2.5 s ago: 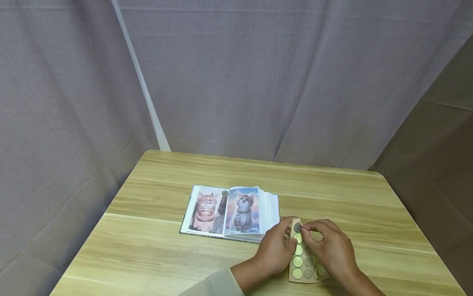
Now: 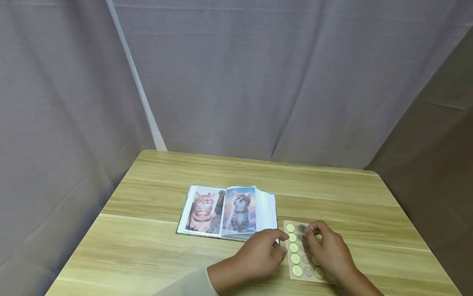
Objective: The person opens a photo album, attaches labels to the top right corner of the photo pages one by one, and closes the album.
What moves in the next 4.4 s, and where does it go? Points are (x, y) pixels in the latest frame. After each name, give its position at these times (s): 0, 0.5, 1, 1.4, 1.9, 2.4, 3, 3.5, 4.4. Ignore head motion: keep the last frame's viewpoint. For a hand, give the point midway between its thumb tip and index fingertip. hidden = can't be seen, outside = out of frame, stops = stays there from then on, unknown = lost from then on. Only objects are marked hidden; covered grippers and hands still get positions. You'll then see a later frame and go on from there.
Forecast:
round sticker label: (302, 229) (302, 229) (299, 227) (296, 222) (291, 214) (284, 208) (277, 203) (273, 200) (265, 197)
left hand: (293, 243) (273, 233) (264, 240) unknown
right hand: (313, 229) (313, 229) (311, 227) (308, 222) (302, 214) (295, 207) (288, 202) (285, 200) (278, 196)

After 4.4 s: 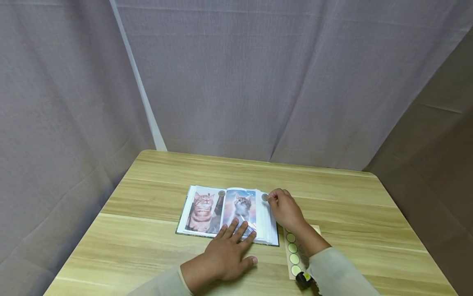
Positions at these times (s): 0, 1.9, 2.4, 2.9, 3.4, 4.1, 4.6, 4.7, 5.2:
round sticker label: (265, 197) (254, 194) stops
right hand: (277, 196) (267, 192) (266, 191) (265, 191) (263, 191) (260, 193) (261, 199) (261, 201) unknown

